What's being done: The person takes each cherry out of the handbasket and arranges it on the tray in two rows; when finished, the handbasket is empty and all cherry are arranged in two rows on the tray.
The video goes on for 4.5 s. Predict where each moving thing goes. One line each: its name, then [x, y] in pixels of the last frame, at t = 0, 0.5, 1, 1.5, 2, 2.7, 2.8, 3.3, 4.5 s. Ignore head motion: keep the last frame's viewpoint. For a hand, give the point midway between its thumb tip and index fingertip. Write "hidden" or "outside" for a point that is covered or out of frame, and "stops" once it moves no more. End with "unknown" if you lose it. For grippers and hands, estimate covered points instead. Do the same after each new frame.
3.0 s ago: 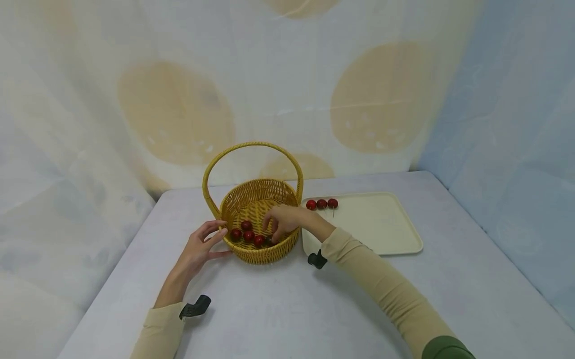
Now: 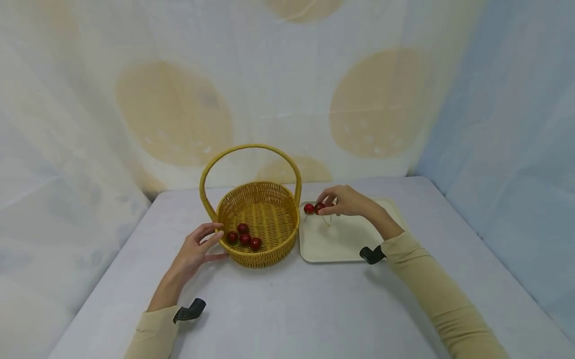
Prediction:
dark red cherry: [320, 207] [339, 206] stops
right hand: [320, 209] [339, 206] [343, 205] [341, 206] [341, 205] [342, 200] [340, 200] [316, 206] [264, 227]

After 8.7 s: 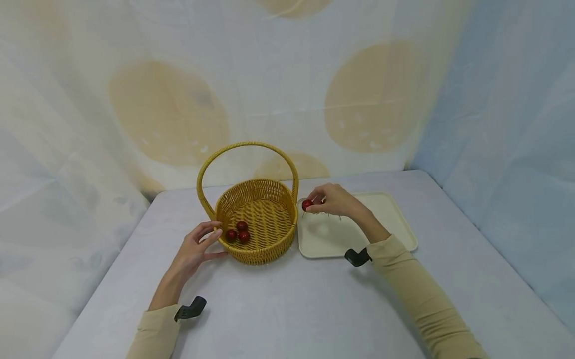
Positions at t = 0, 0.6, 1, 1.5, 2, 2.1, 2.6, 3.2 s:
dark red cherry: [307, 205] [308, 216] [308, 219] stops
right hand: [308, 207] [311, 217] [309, 219] [308, 221] [309, 212] [308, 210] [295, 207] [273, 212]

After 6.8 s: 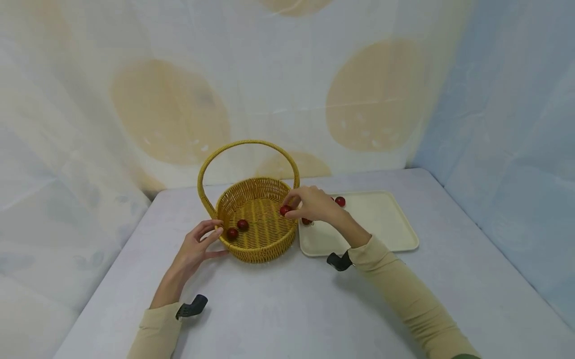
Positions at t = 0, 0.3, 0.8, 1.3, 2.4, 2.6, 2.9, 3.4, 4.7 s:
dark red cherry: [286, 210] [302, 207] [318, 209] [322, 214] [318, 218] stops
right hand: [286, 212] [302, 209] [320, 209] [324, 214] [319, 215] [318, 211] [313, 208] [288, 211] [245, 224]

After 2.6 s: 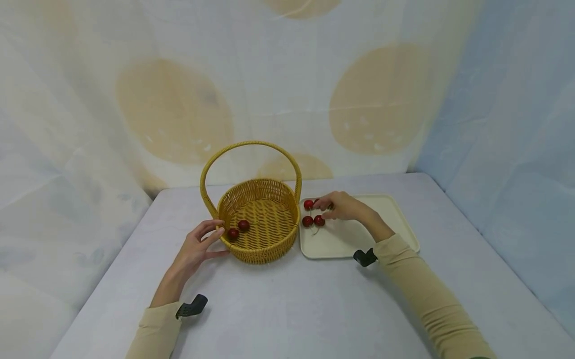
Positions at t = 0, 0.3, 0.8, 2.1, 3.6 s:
right hand: [319, 213] [314, 209] [289, 212] [246, 224] [247, 227]

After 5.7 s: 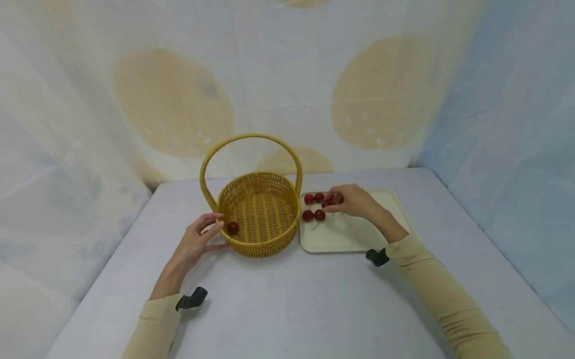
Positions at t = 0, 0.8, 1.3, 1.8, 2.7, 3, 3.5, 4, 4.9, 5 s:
dark red cherry: [327, 204] [331, 213] stops
right hand: [326, 206] [330, 212] [329, 204] [304, 203] [266, 216] [255, 221] [239, 224] [234, 228] stops

